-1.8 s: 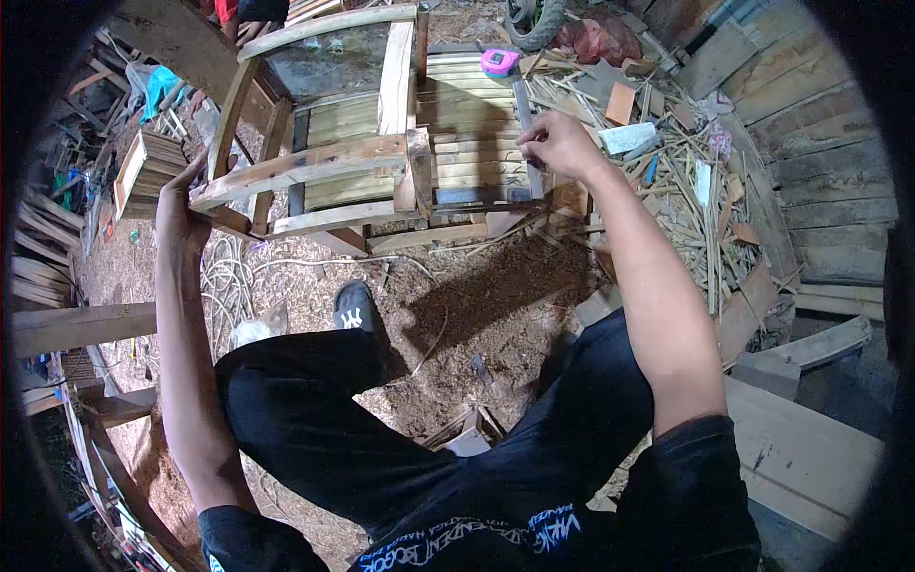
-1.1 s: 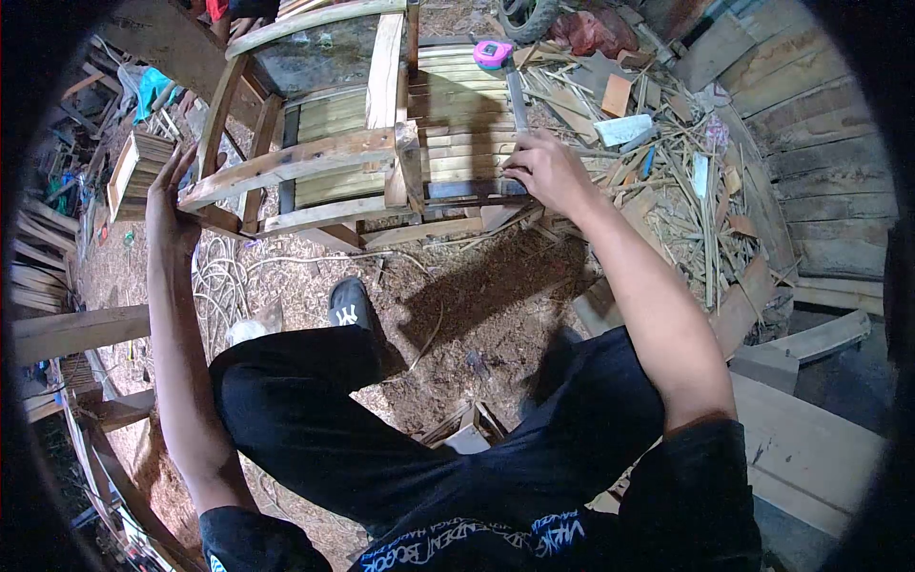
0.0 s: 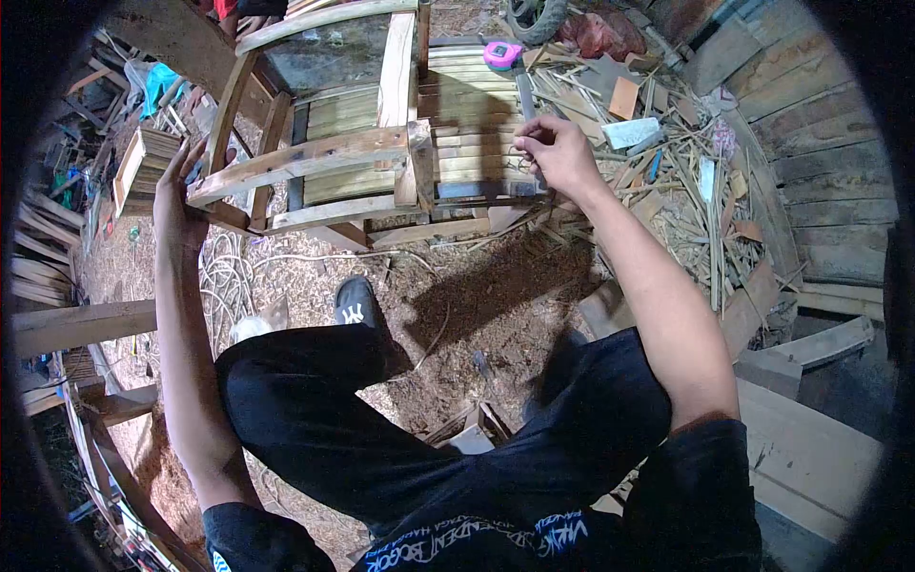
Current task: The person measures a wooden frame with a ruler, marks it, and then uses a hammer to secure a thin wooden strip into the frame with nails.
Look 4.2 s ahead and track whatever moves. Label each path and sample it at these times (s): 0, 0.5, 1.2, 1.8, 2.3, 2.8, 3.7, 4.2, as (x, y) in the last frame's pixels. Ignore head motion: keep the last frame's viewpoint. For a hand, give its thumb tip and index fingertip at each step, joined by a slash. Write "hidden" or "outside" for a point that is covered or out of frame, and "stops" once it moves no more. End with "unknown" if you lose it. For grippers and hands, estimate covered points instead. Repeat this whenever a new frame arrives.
curved wooden frame: (315, 143) (315, 142) (315, 143) (315, 145) (322, 111) (332, 104) (356, 60) (356, 60)
left hand: (184, 143)/(210, 135) (181, 146)/(209, 136) (182, 146)/(208, 134) (183, 142)/(207, 133) (211, 135)/(227, 121) (203, 125)/(227, 113) outside (784, 207)/(788, 204)
right hand: (518, 133)/(519, 135) (517, 149)/(522, 145) (529, 146)/(533, 153) (546, 117)/(548, 108) (555, 123)/(547, 119) (602, 125)/(594, 123) (828, 359)/(826, 357) (842, 417)/(844, 410)

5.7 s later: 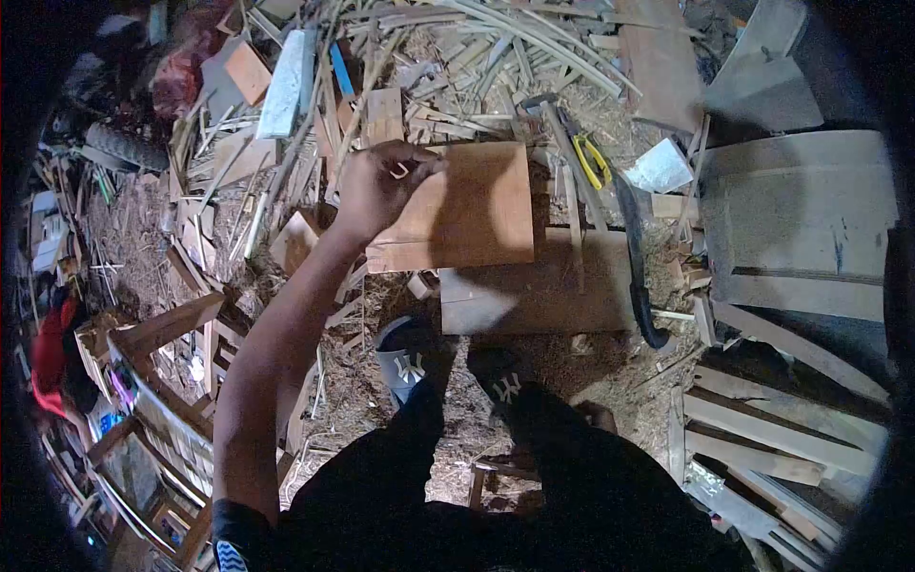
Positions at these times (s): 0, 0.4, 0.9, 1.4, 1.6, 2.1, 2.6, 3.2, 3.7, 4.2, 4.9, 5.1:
orange-brown wooden panel: (455, 209) (450, 209) (447, 208) (448, 208) (451, 207) (477, 224) (492, 175) (495, 170) (500, 185) stops
thin bamboo strip: (573, 222) (573, 222) (573, 222) (573, 222) (573, 222) hidden hidden hidden hidden (567, 212) (670, 161) (647, 136)
left hand: (439, 165)/(437, 157) (432, 148)/(431, 143) (429, 153)/(429, 152) (436, 154)/(432, 152) (443, 156)/(436, 154) (475, 186)/(470, 180) (464, 166)/(480, 148) (491, 181)/(504, 167) (499, 211)/(509, 192) (497, 162)/(490, 158) stops
right hand: (581, 392)/(574, 394) (589, 296)/(591, 288) (533, 210)/(542, 198) (525, 213)/(535, 201) (530, 227)/(533, 204) (544, 262)/(556, 226) (567, 207)/(578, 179) (566, 209)/(580, 181) (590, 225)/(610, 189) (596, 246)/(605, 236) (655, 215)/(646, 191) (641, 189)/(639, 162)

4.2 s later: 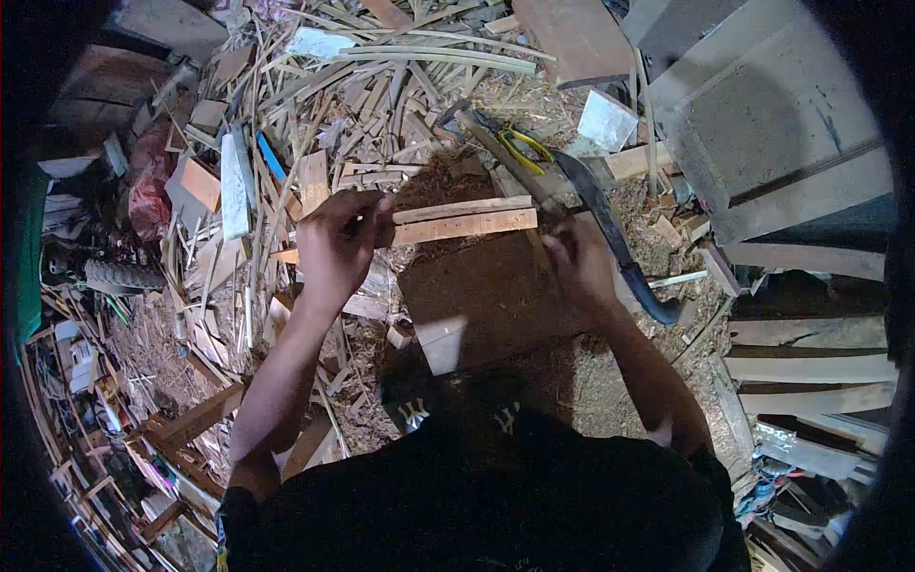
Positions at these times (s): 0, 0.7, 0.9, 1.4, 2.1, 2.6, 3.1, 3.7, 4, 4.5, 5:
thin bamboo strip: (523, 212) (598, 115) (558, 100) (525, 107) (522, 105) (514, 112) (518, 116) stops
left hand: (383, 201)/(379, 199) (386, 193)/(381, 192) (385, 194)/(381, 193) (386, 198)/(380, 193) (386, 201)/(380, 195) (384, 196)/(383, 189) (502, 189)/(504, 173) (518, 195)/(521, 180) (518, 196)/(522, 180) (516, 201)/(522, 183) (516, 203)/(536, 184)
right hand: (550, 239)/(556, 224) (580, 180)/(562, 157) (538, 158)/(528, 130) (516, 173)/(505, 145) (519, 173)/(504, 144) (515, 171)/(503, 155) (519, 174)/(506, 159) (521, 174)/(504, 157) (520, 170)/(503, 159) (519, 171)/(504, 162) (521, 171)/(504, 153)

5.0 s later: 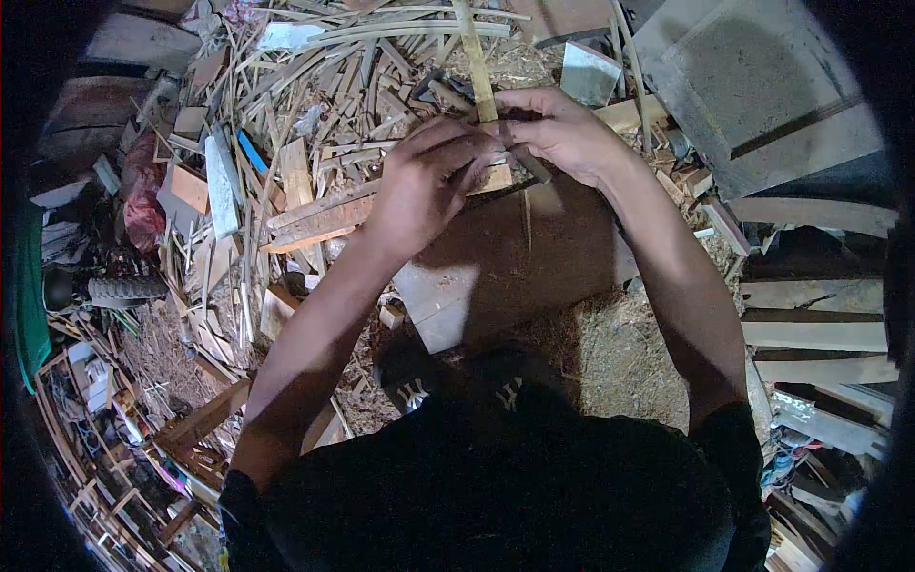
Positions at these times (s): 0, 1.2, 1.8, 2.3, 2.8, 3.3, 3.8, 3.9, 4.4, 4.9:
wooden-handled hammer: (455, 100) (463, 104) (544, 64) (621, 146) (582, 188) (574, 192) (579, 186) (595, 178) (647, 190) (573, 196)
right hand: (487, 128)/(470, 112) (521, 159)/(529, 135) (578, 124)/(574, 128) (647, 266)/(640, 234) (676, 301)/(667, 257) (678, 294)/(672, 255) (667, 293)/(660, 249) (674, 297)/(670, 255) (677, 302)/(683, 263) (662, 295)/(653, 254)

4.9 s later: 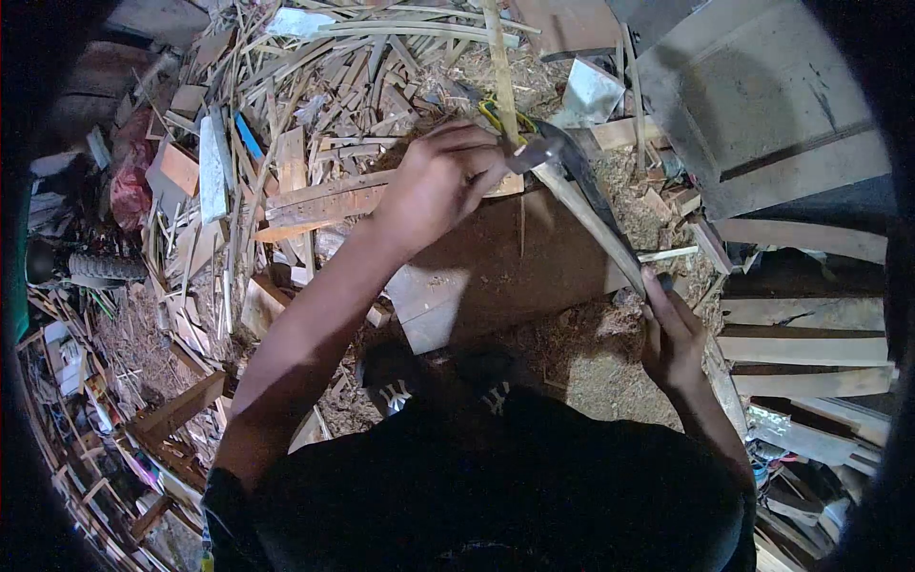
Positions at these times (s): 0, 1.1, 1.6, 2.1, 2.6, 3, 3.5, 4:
orange-brown wooden panel: (369, 197) (369, 197) (369, 197) (358, 205) (406, 242) (356, 176) (342, 170) (344, 177)
thin bamboo strip: (503, 77) (490, 84) (488, 79) (489, 79) (546, 90) (542, 112) (475, 157) (471, 188)
wooden-handled hammer: (578, 204) (542, 57) (517, 51) (519, 48) (580, 57) (562, 79) (461, 123) (435, 146)
left hand: (494, 169)/(504, 154) (485, 174)/(500, 152) (483, 176)/(506, 150) (499, 191)/(500, 136) (446, 289)/(471, 243) (375, 185)/(400, 134) (413, 206)/(425, 165) (446, 198)/(464, 168)
right hand: (653, 303)/(649, 263) (532, 112)/(545, 119) (496, 110)/(500, 107) (498, 109)/(503, 102) (552, 109)/(557, 103) (548, 140)/(550, 133) (497, 184)/(498, 173) (488, 199)/(489, 191)

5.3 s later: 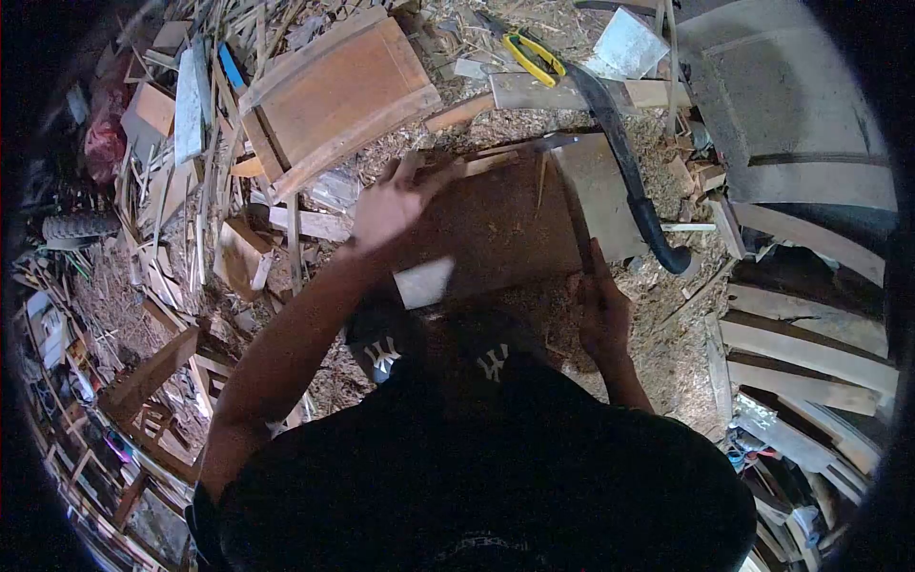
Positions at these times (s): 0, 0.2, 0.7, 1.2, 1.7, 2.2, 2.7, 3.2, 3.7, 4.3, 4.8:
thin bamboo strip: (465, 170) (462, 163) (472, 171) (464, 171) (466, 171) (464, 170) (466, 171) (468, 167) (477, 162) (471, 165) (407, 189)
wooden-handled hammer: (572, 189) (575, 190) (564, 197) (560, 197) (572, 195) (561, 200) (564, 202) (570, 190) (515, 77) (487, 90) (488, 94)
left hand: (440, 209)/(468, 159) (429, 191)/(458, 151) (451, 225)/(471, 167) (449, 225)/(472, 165) (447, 224)/(469, 167) (446, 225)/(467, 168) (451, 227)/(469, 167) (448, 212)/(467, 163) (420, 189)/(447, 160) (451, 185)/(469, 149) (500, 161)/(507, 143)
right hand: (585, 279)/(592, 240) (589, 279)/(593, 241) (580, 280)/(584, 244) (565, 281)/(571, 250) (578, 283)/(585, 246) (578, 299)/(586, 248) (591, 293)/(591, 250) (584, 274)/(595, 235) (534, 160)/(539, 143) (512, 162)/(521, 158) (513, 163)/(515, 150)

